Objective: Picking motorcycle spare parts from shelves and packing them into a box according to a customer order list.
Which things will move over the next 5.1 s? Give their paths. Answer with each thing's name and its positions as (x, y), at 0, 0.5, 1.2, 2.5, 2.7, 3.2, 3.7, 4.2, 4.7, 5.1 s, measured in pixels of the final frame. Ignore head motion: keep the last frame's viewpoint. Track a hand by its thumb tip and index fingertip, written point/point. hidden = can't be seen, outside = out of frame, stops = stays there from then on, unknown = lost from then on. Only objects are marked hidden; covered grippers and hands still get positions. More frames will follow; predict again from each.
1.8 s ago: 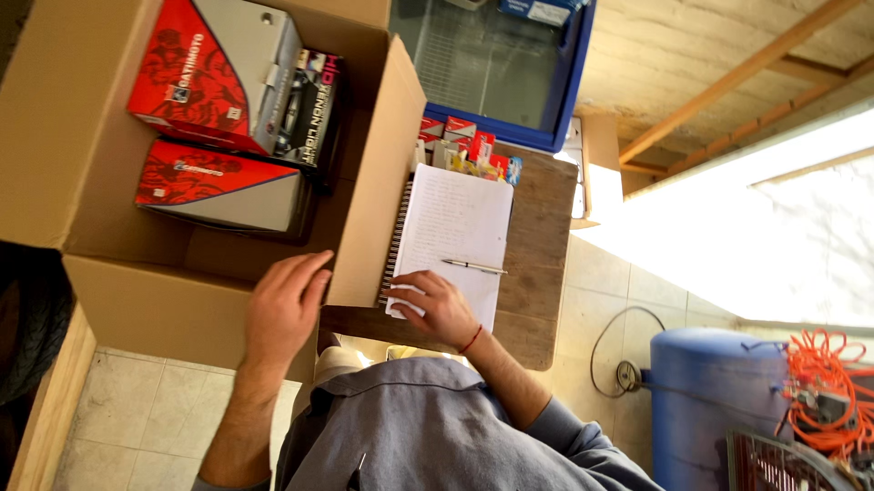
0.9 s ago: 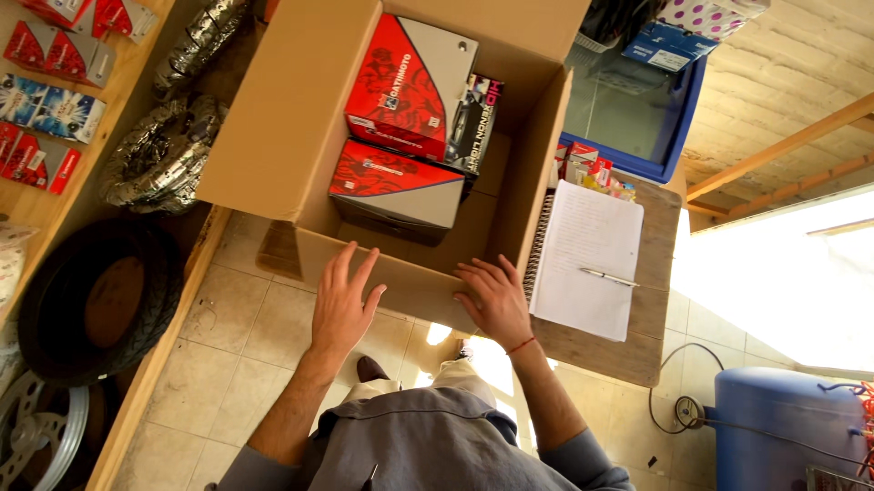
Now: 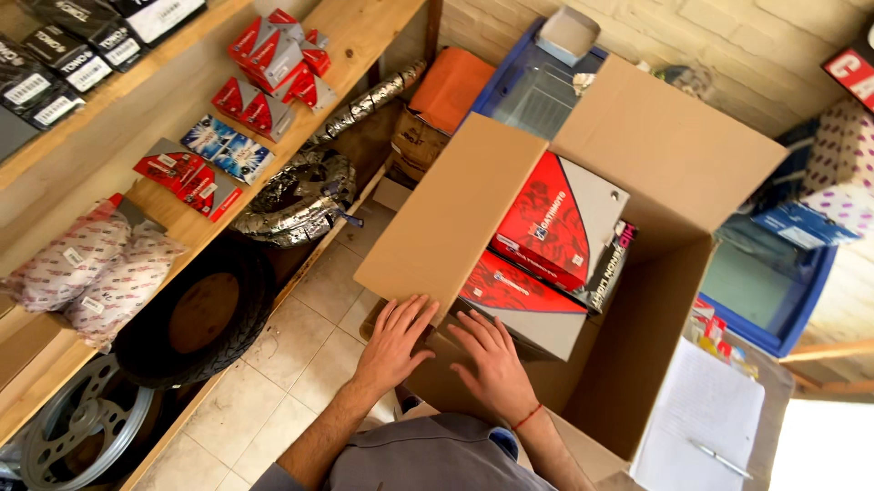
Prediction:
left hand: (433, 352)/(436, 304) (349, 289)/(361, 272) (237, 227)/(258, 222) (272, 49)/(286, 50) (275, 42)/(290, 40) (291, 3)/outside outside outside outside outside
right hand: (455, 367)/(450, 328) (389, 308)/(392, 281) (365, 236)/(367, 223) (322, 59)/(312, 55) (316, 38)/(308, 38) outside outside outside outside outside

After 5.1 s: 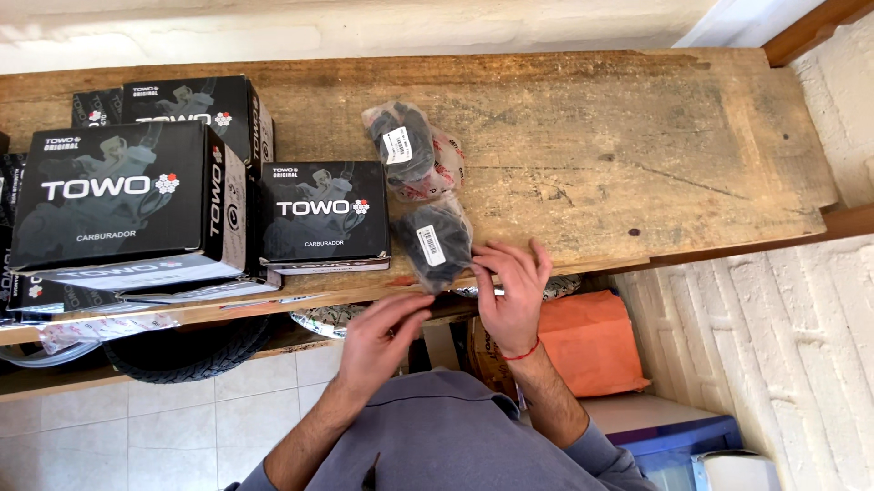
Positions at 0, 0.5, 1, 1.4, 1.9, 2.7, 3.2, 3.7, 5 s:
black part in clear plastic bag with barcode label: (434, 243) (446, 247) (447, 246) (445, 249) (457, 282) (490, 315) (461, 321) (424, 358) outside
left hand: (425, 315)/(431, 301) (452, 334)/(465, 306) (425, 324)/(441, 308) (418, 318)/(431, 304) (402, 300)/(428, 298) (480, 339)/(474, 278) (439, 349)/(445, 268) (395, 380)/(426, 302) outside/(329, 480)
right hand: (470, 262)/(471, 261) (461, 291)/(493, 243) (455, 278)/(478, 226) (437, 284)/(463, 228) (456, 301)/(482, 277) (488, 353)/(536, 294) (462, 354)/(514, 307) (412, 389)/(479, 356) outside

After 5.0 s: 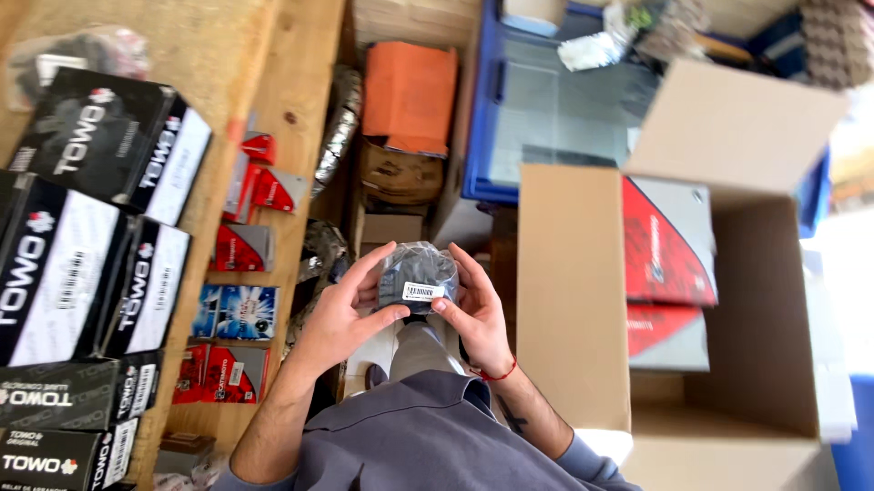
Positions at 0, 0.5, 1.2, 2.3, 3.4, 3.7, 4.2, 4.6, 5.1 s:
black part in clear plastic bag with barcode label: (418, 278) (509, 379) (660, 455) (747, 467) (769, 396) (770, 387) (771, 379) (780, 381) (772, 386)
left hand: (408, 312)/(394, 240) (492, 417)/(494, 340) outside/(641, 414) outside/(730, 430) (778, 420)/(749, 367) (769, 409)/(742, 355) (785, 406)/(759, 352) (792, 408)/(765, 353) (778, 409)/(751, 356)
right hand: (434, 300)/(455, 244) (517, 406)/(554, 358) (670, 482)/(698, 433) outside/(776, 440) (781, 416)/(784, 366) (788, 408)/(789, 355) (787, 390)/(760, 359) (804, 390)/(776, 361) (801, 395)/(768, 366)

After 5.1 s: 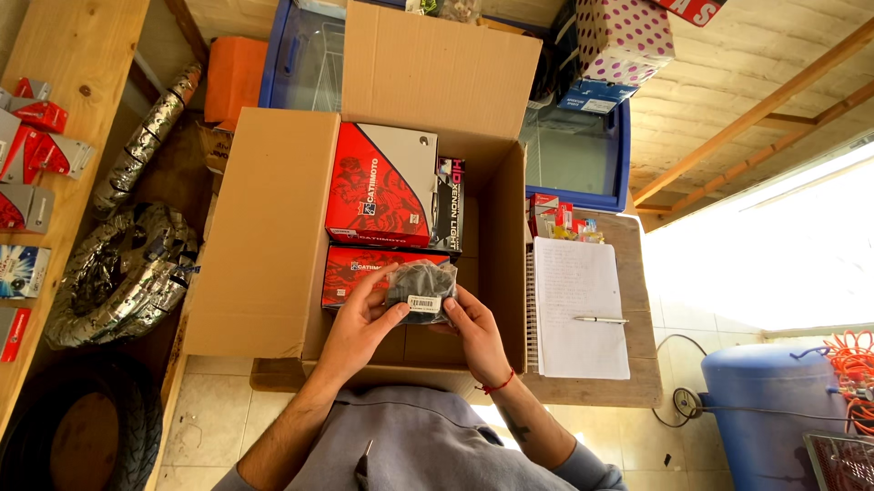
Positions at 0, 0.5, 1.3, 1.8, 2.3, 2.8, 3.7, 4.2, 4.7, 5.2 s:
black part in clear plastic bag with barcode label: (419, 291) (419, 286) (430, 282) (428, 278) (439, 271) (406, 272) (418, 288) (419, 294) (410, 292) (414, 281)
left hand: (407, 306)/(396, 261) (404, 301)/(395, 258) (408, 292)/(406, 254) (406, 291)/(403, 251) (404, 287)/(404, 257) (401, 275)/(404, 268) (412, 304)/(408, 275) (412, 309)/(411, 264) (391, 279)/(397, 274) (410, 291)/(393, 255)
right hand: (447, 298)/(436, 278) (433, 304)/(438, 272) (435, 304)/(446, 271) (435, 299)/(443, 268) (439, 294)/(463, 262) (406, 319)/(414, 289) (433, 307)/(444, 274) (435, 310)/(449, 280) (425, 323)/(435, 268) (432, 296)/(441, 261)

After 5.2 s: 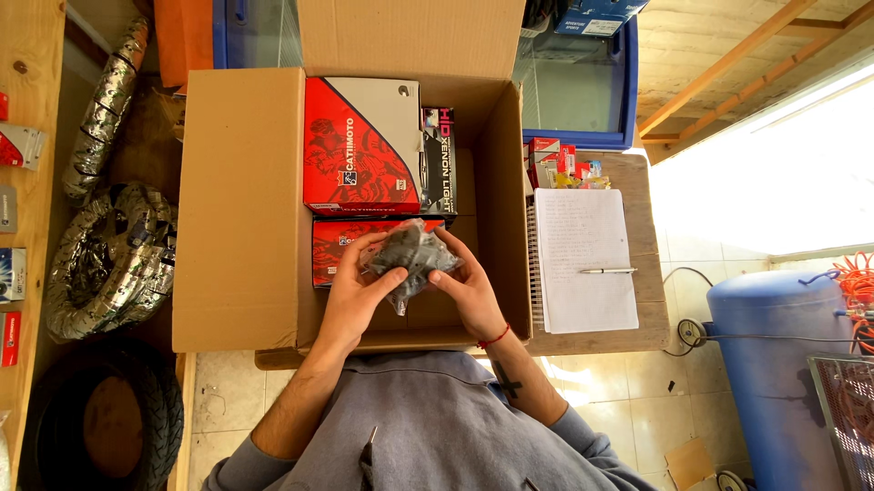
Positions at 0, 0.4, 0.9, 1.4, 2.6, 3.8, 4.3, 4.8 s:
black part in clear plastic bag with barcode label: (408, 258) (435, 252) (405, 249) (416, 239) (454, 186) (446, 129) (441, 128) (439, 119)
left hand: (405, 270)/(382, 231) (397, 264)/(380, 238) (393, 265)/(375, 238) (413, 269)/(394, 234) (420, 234)/(426, 203) (408, 225)/(401, 191) (406, 233)/(401, 193) (404, 234)/(401, 193)
right hand: (428, 273)/(436, 232) (428, 270)/(443, 242) (442, 272)/(433, 234) (425, 263)/(430, 244) (459, 207)/(464, 196) (434, 185)/(438, 155) (434, 191)/(437, 157) (425, 174)/(429, 146)

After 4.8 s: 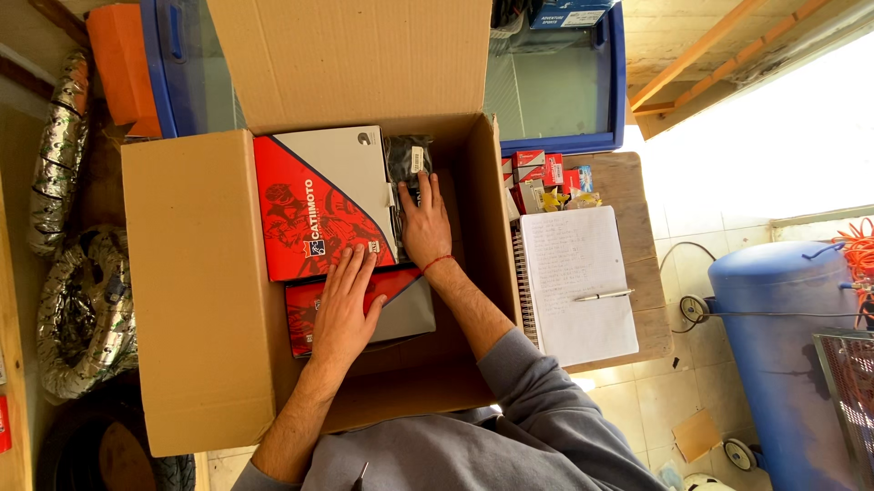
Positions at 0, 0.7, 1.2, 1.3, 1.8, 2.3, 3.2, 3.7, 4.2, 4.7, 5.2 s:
left hand: (383, 296)/(375, 254) (387, 295)/(377, 253) (389, 293)/(378, 252) (389, 294)/(378, 251) (409, 321)/(413, 291) (388, 372)/(389, 346) (279, 427)/(261, 386) (246, 441)/(233, 404) (211, 451)/(211, 420) (183, 455)/(193, 425) (290, 450)/(301, 419)
right hand: (402, 214)/(402, 184) (419, 256)/(411, 224) (432, 340)/(417, 318) (434, 352)/(419, 332) (450, 381)/(436, 365) (451, 400)/(438, 382) (322, 462)/(302, 423) (283, 456)/(266, 426) (247, 452)/(228, 427) (224, 437)/(210, 409) (348, 441)/(347, 413)

